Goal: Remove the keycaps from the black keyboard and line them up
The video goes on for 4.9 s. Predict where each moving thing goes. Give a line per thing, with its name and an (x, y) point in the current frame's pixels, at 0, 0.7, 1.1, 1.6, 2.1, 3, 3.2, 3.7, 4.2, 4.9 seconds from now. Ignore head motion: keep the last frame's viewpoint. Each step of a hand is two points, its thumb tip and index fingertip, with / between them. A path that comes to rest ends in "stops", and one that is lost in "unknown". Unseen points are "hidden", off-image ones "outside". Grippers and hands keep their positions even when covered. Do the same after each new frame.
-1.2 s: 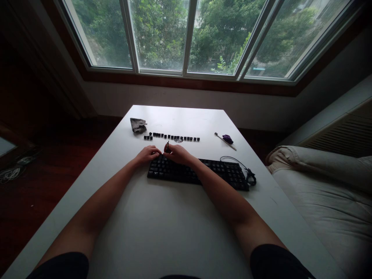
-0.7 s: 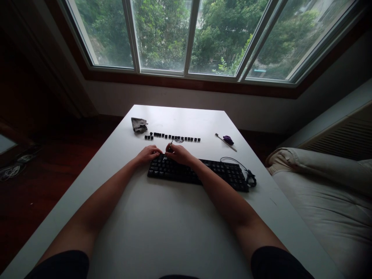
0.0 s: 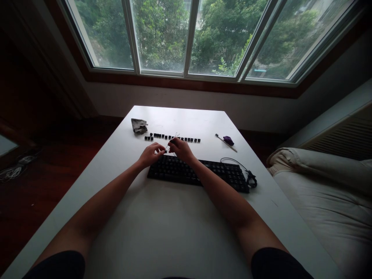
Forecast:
black keycap: (165, 152) (165, 152) (164, 153) (161, 146) hidden hidden hidden (156, 139) stops
left hand: (164, 151)/(165, 151) (167, 153)/(167, 147) (165, 154)/(170, 151) (161, 149)/(164, 144) (158, 138)/(158, 137) (157, 141)/(157, 139) (156, 144)/(157, 143) (161, 156)/(165, 155) stops
right hand: (169, 144)/(170, 146) (170, 143)/(171, 145) (171, 143)/(172, 145) (174, 141)/(174, 143) (176, 140)/(177, 141) (172, 147)/(173, 147) (172, 150)/(172, 148) (171, 149)/(171, 149) (171, 152)/(172, 150) (171, 153)/(171, 153)

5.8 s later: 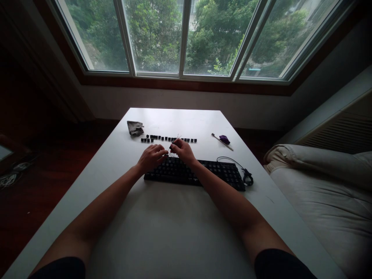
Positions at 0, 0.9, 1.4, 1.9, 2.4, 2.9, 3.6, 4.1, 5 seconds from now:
black keycap: (167, 153) (168, 155) (168, 155) (168, 156) (167, 155) (164, 152) hidden hidden (156, 140)
left hand: (166, 157)/(168, 154) (167, 159)/(170, 157) (166, 159)/(170, 156) (169, 160)/(170, 159) (168, 161)/(171, 158) (165, 154)/(166, 152) (157, 141)/(158, 139) stops

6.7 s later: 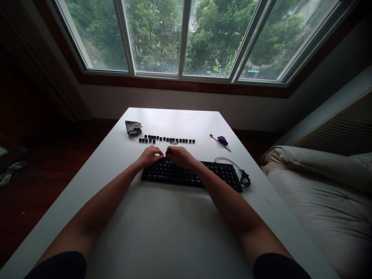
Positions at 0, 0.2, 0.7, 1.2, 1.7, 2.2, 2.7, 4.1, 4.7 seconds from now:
wire keycap puller: (169, 150) (171, 149) (174, 144) (174, 143) (174, 145) (174, 146) (175, 148) (186, 163) (186, 163)
black keycap: hidden hidden (170, 154) (168, 153) (167, 153) (168, 155) (168, 156) (159, 140) (159, 140)
left hand: (163, 157)/(164, 157) (163, 157)/(163, 158) (163, 151)/(164, 152) (168, 155)/(170, 152) (168, 156)/(171, 146) (167, 156)/(171, 155) (169, 159)/(170, 158) (160, 140)/(160, 140) (160, 141)/(160, 141)
right hand: (168, 156)/(167, 156) (169, 155)/(169, 155) (173, 145)/(174, 146) (171, 146)/(173, 146) (172, 146)/(174, 148) (173, 146)/(175, 148) (173, 148)/(174, 150) (182, 167)/(181, 167) (182, 167)/(181, 167)

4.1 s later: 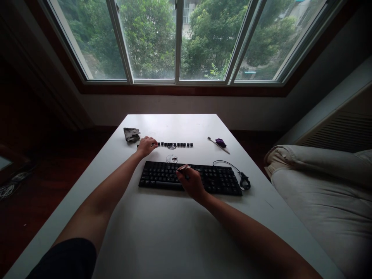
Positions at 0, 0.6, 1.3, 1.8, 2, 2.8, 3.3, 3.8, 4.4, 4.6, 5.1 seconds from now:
wire keycap puller: (183, 168) (182, 168) (183, 166) (183, 164) (183, 160) (170, 153) (168, 156) (167, 156) (171, 157) (172, 157) (175, 154)
left hand: (157, 145)/(157, 145) (158, 146)/(158, 146) (156, 145)/(157, 143) (153, 150)/(155, 151) (163, 157)/(164, 158) (166, 163)/(166, 163) (166, 162)/(165, 163) (165, 163)/(165, 163) (163, 166)/(167, 167) (167, 168)/(168, 166) (169, 165)/(171, 164)
right hand: (178, 172)/(178, 172) (178, 172)/(178, 173) (179, 171)/(179, 171) (179, 168)/(178, 169) (180, 163)/(178, 163) (169, 157)/(169, 156) (169, 161)/(168, 161) (168, 162)/(168, 161) (171, 162)/(170, 161) (171, 162)/(171, 161) (173, 156)/(175, 156)

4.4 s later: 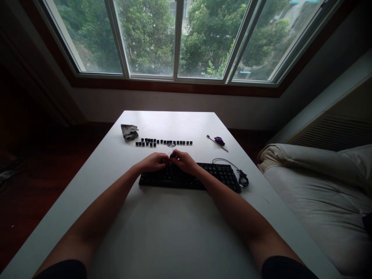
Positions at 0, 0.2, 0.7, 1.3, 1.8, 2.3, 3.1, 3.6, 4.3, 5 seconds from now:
wire keycap puller: (173, 155) (173, 155) (177, 152) (179, 151) (179, 152) (182, 150) stops
black keycap: hidden hidden (173, 160) (174, 159) (173, 159) (167, 154) (160, 144) stops
left hand: (164, 165)/(168, 165) (168, 166)/(168, 164) (170, 164)/(172, 162) (171, 160)/(174, 153) (172, 163)/(175, 160) (167, 156)/(167, 154) (159, 145)/(160, 144) stops
right hand: (172, 160)/(171, 159) (172, 160)/(172, 159) (175, 154)/(176, 154) (178, 150)/(180, 151) (177, 152)/(179, 153) (180, 150)/(182, 151) stops

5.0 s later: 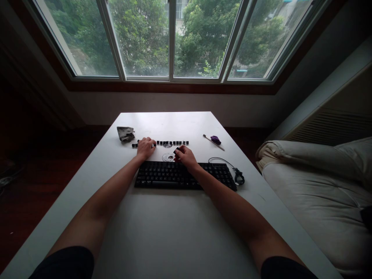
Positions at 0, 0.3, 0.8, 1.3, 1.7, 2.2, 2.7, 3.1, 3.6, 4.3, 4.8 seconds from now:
wire keycap puller: (176, 150) (174, 151) (170, 155) (169, 158) (172, 155) (174, 152) stops
black keycap: hidden hidden hidden hidden hidden (171, 161) (172, 161) (171, 161) (161, 150) (159, 145) (159, 146)
left hand: (155, 147)/(157, 145) (156, 146)/(157, 144) (163, 157)/(164, 157) (164, 163)/(164, 163) (169, 167)/(168, 166) (169, 164)/(171, 162) (169, 164)/(173, 157) (169, 164)/(173, 162) (162, 152)/(164, 151) (161, 145)/(161, 145) (159, 144)/(159, 144)
right hand: (175, 150)/(178, 152) (173, 153)/(174, 153) (169, 159)/(169, 158) (170, 162)/(169, 161) (171, 160)/(171, 160) (173, 155)/(174, 155) (175, 152)/(176, 154) stops

